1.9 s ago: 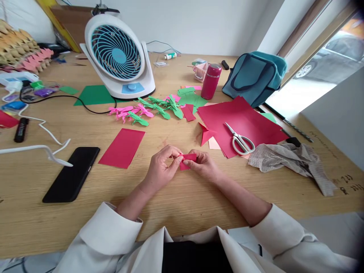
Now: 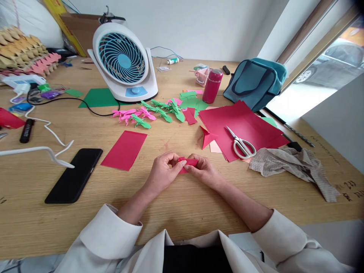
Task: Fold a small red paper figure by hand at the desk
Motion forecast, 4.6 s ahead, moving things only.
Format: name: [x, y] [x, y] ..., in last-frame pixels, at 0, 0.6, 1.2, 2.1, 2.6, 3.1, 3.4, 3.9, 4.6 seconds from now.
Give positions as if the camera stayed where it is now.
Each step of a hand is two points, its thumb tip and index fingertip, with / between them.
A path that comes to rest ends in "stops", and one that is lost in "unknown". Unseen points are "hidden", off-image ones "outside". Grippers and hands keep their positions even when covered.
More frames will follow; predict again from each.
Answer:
left hand: [185, 161]/[180, 168] [185, 164]/[184, 169] [188, 170]/[189, 172] [186, 162]/[184, 163] [184, 161]/[182, 167] [186, 161]/[182, 164] [184, 159]/[178, 166] [184, 158]/[180, 164] [185, 160]/[181, 161]
right hand: [185, 167]/[191, 169] [185, 167]/[186, 170] [187, 168]/[183, 167] [183, 165]/[189, 171] [183, 168]/[190, 173] [184, 164]/[189, 169] [184, 164]/[189, 169] stops

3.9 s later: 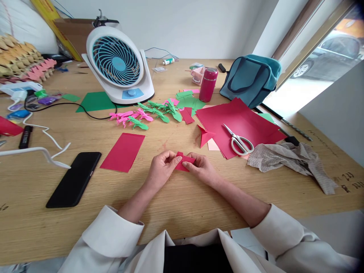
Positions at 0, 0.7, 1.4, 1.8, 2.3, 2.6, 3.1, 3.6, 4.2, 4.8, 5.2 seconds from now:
small folded red paper: [184, 161] [184, 158] [182, 159] [183, 162] [183, 164] [181, 164] [181, 162] [180, 164] [180, 164] [179, 165] [181, 168]
left hand: [181, 157]/[178, 163] [182, 159]/[179, 160] [183, 160]/[179, 162] [181, 158]/[180, 161] [182, 160]/[177, 166] [184, 160]/[179, 165] [182, 161]/[179, 164] [183, 163]/[181, 164] [181, 161]/[175, 161] [181, 165]/[183, 162] [182, 168]/[185, 167]
right hand: [182, 162]/[186, 165] [182, 161]/[188, 165] [180, 165]/[185, 168] [179, 171]/[186, 177] [178, 173]/[190, 176] [181, 166]/[186, 169] [184, 161]/[186, 162] [184, 160]/[187, 161] [185, 161]/[185, 155] [185, 164]/[187, 162] [189, 167]/[188, 167]

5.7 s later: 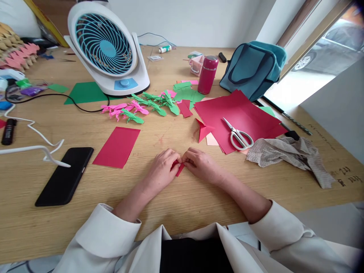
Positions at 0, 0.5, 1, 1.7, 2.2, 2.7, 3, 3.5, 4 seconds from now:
left hand: [177, 164]/[180, 165] [178, 164]/[179, 166] [179, 165]/[181, 167] [179, 167]/[183, 167] [178, 170]/[181, 170] [175, 172]/[184, 170] stops
right hand: [187, 162]/[185, 165] [188, 162]/[186, 165] [189, 163]/[187, 166] [189, 165]/[187, 168] [190, 166]/[187, 169] [192, 167]/[189, 172] [194, 172]/[188, 173] [196, 174]/[188, 173] [195, 168]/[189, 170]

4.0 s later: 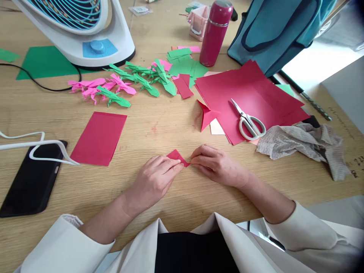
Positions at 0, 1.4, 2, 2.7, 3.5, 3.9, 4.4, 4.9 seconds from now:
small folded red paper: [177, 159] [185, 161] [184, 163] [184, 162] [183, 161] [182, 160] [182, 161] [181, 164]
left hand: [174, 172]/[185, 166] [181, 162]/[182, 165] [181, 160]/[181, 165] [181, 159]/[181, 163] [179, 161]/[182, 163] [179, 161]/[182, 163] [179, 160]/[181, 162] [175, 161]/[180, 162]
right hand: [197, 165]/[190, 167] [188, 162]/[190, 166] [197, 165]/[190, 166] stops

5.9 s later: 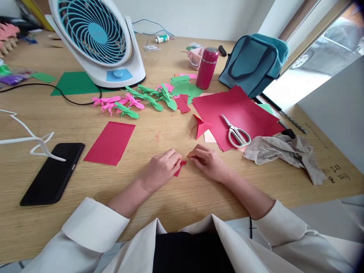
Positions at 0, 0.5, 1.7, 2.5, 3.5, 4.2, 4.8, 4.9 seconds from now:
small folded red paper: [180, 168] [180, 167] [180, 158] [180, 156] [182, 164] [179, 166] [177, 167] [176, 166]
left hand: [180, 160]/[179, 164] [181, 161]/[179, 165] [178, 153]/[176, 152] [178, 153]/[174, 155] [174, 162]/[176, 162] [174, 161]/[174, 163] [172, 164]/[172, 167] [172, 164]/[173, 167]
right hand: [192, 158]/[188, 161] [192, 156]/[189, 160] [176, 154]/[180, 156] [175, 156]/[179, 158] [184, 165]/[180, 158] [180, 164]/[178, 164] stops

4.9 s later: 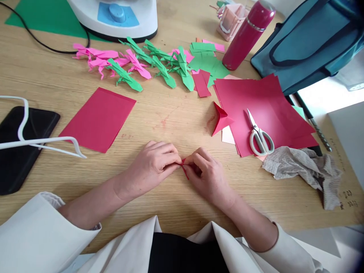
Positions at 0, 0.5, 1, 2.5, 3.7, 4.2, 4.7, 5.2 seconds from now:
small folded red paper: [184, 167] [183, 163] [183, 164] [188, 164] [190, 167] [194, 166] [202, 172] [201, 169]
left hand: [180, 163]/[179, 166] [178, 161]/[178, 165] [176, 161]/[175, 165] [174, 159]/[176, 160] [179, 162]/[176, 165] [182, 161]/[180, 162] [196, 162]/[198, 161] [203, 156]/[198, 158]
right hand: [187, 165]/[185, 168] [187, 164]/[185, 168] [187, 163]/[185, 169] [195, 172]/[184, 169] [198, 167]/[191, 171] [190, 168]/[188, 159] [196, 167]/[196, 167] [203, 162]/[201, 163]

